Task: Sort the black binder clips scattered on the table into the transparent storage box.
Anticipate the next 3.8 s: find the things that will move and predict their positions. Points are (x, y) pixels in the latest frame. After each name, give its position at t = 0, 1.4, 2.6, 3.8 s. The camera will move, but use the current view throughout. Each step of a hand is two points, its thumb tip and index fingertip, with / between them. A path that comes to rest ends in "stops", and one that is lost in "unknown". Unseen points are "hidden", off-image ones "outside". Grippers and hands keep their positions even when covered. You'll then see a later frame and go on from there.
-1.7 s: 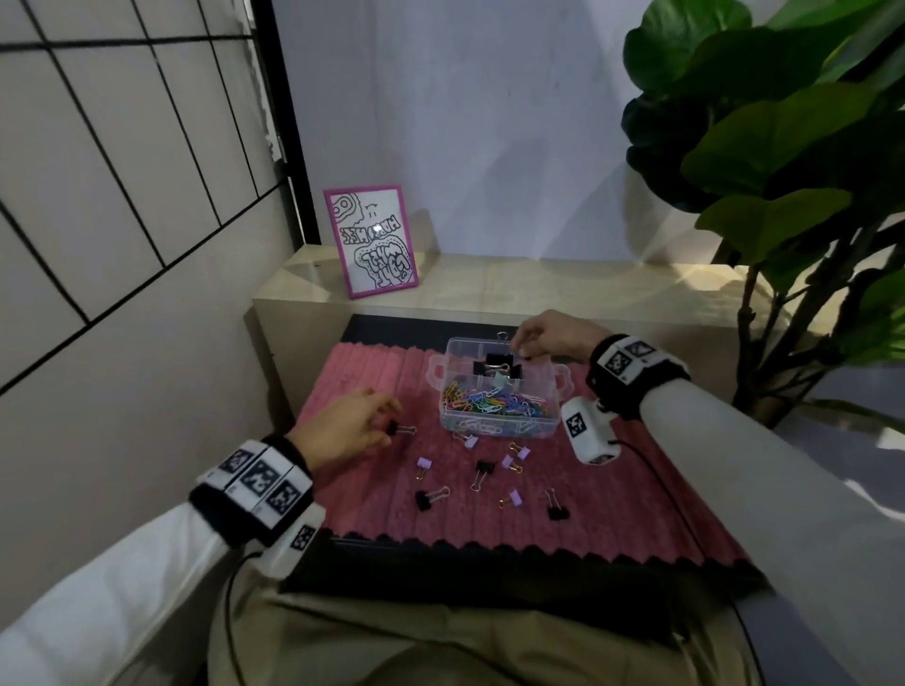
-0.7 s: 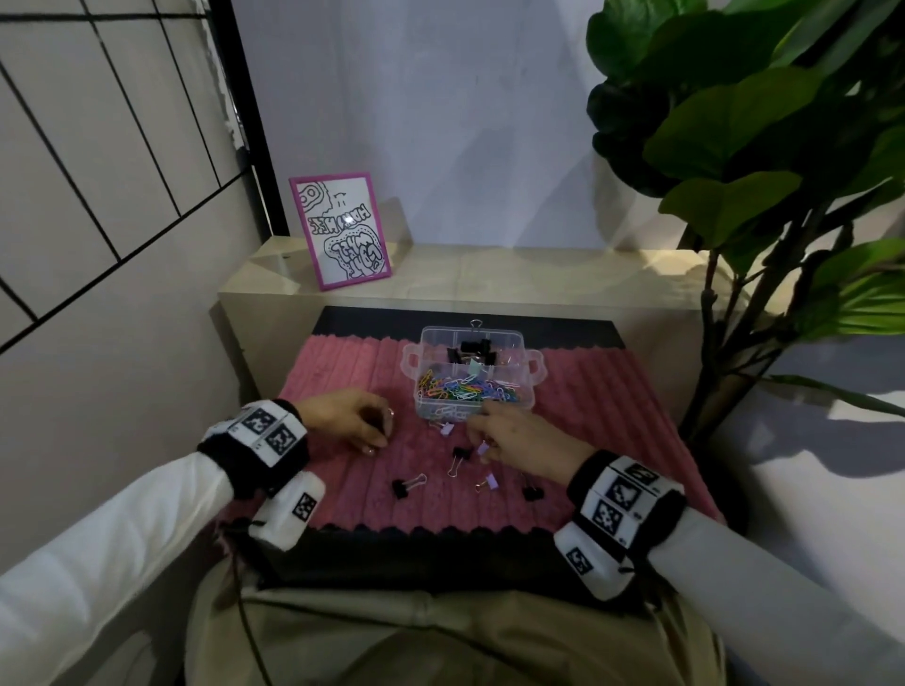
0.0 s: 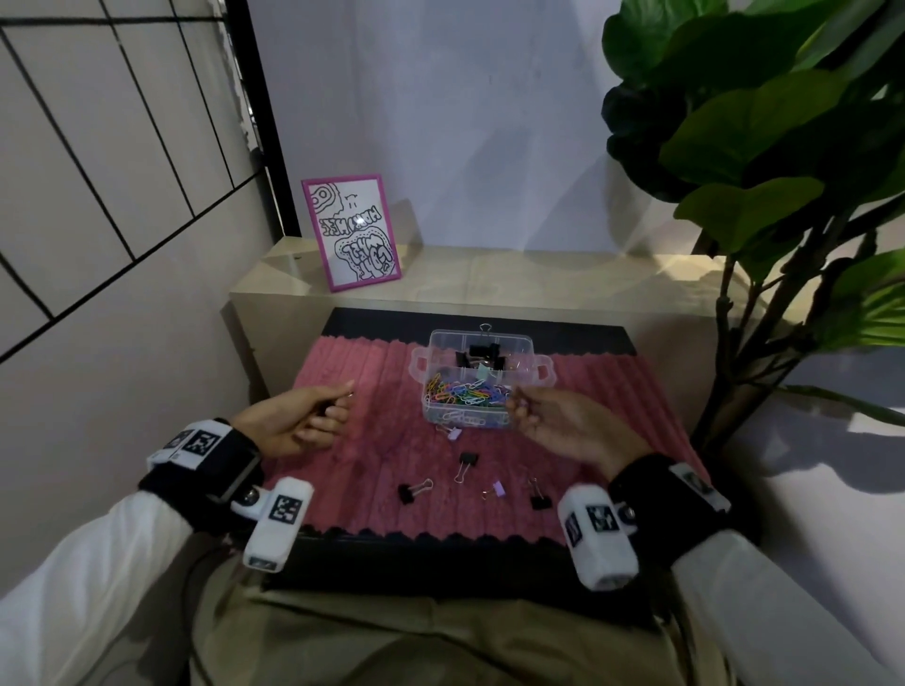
black binder clip: (412, 492) (412, 492) (412, 492) (411, 459)
black binder clip: (467, 463) (467, 463) (502, 474) hidden
left hand: (356, 381)/(339, 399) (327, 402)/(357, 402) (437, 353)/(463, 336) (413, 474)/(415, 458)
right hand: (518, 389)/(511, 394) (480, 373)/(476, 371) (486, 487)/(490, 482) (529, 484)/(534, 465)

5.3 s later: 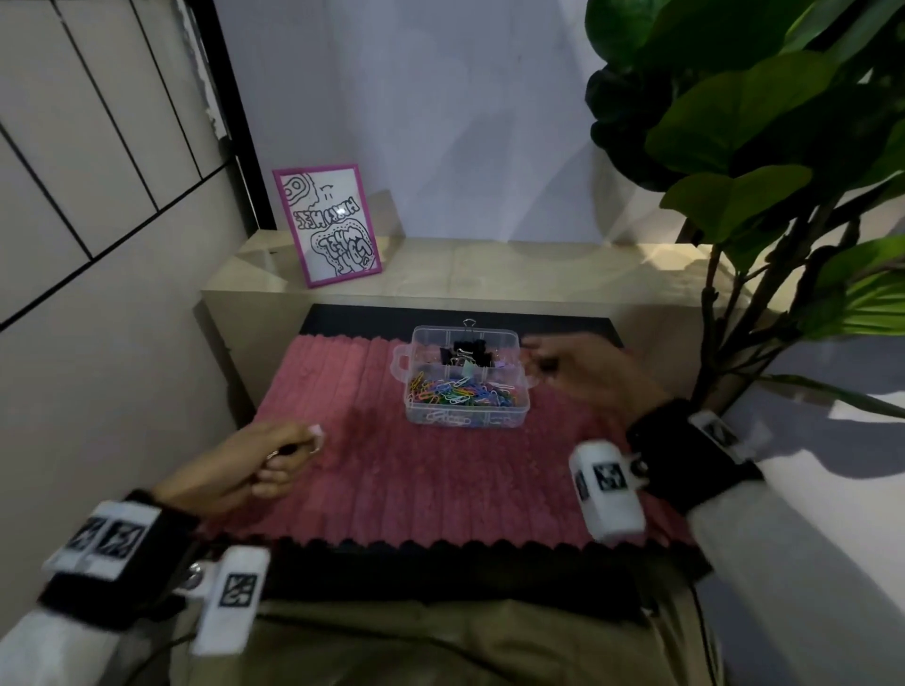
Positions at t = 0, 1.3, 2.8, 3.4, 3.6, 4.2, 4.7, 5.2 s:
transparent storage box: (467, 378) (463, 388) (464, 445) (461, 438) (461, 439) (460, 440) (459, 436) (457, 429)
purple binder clip: (315, 434) (390, 331) hidden hidden hidden hidden hidden hidden
mint green binder clip: hidden (458, 371) (458, 371) (458, 371) (457, 378) (469, 398) stops
left hand: (324, 427)/(309, 455) (407, 344)/(409, 345) (438, 415)/(475, 404) (417, 400)/(429, 377) (411, 399)/(430, 377) (404, 400)/(422, 377) (406, 399)/(424, 372) (414, 401)/(421, 371)
right hand: (536, 355)/(520, 346) (516, 401)/(526, 387) (502, 407)/(481, 413) (495, 412)/(462, 409) (476, 407)/(443, 408) (487, 420)/(461, 423) (486, 462)/(463, 457) (468, 457)/(447, 443)

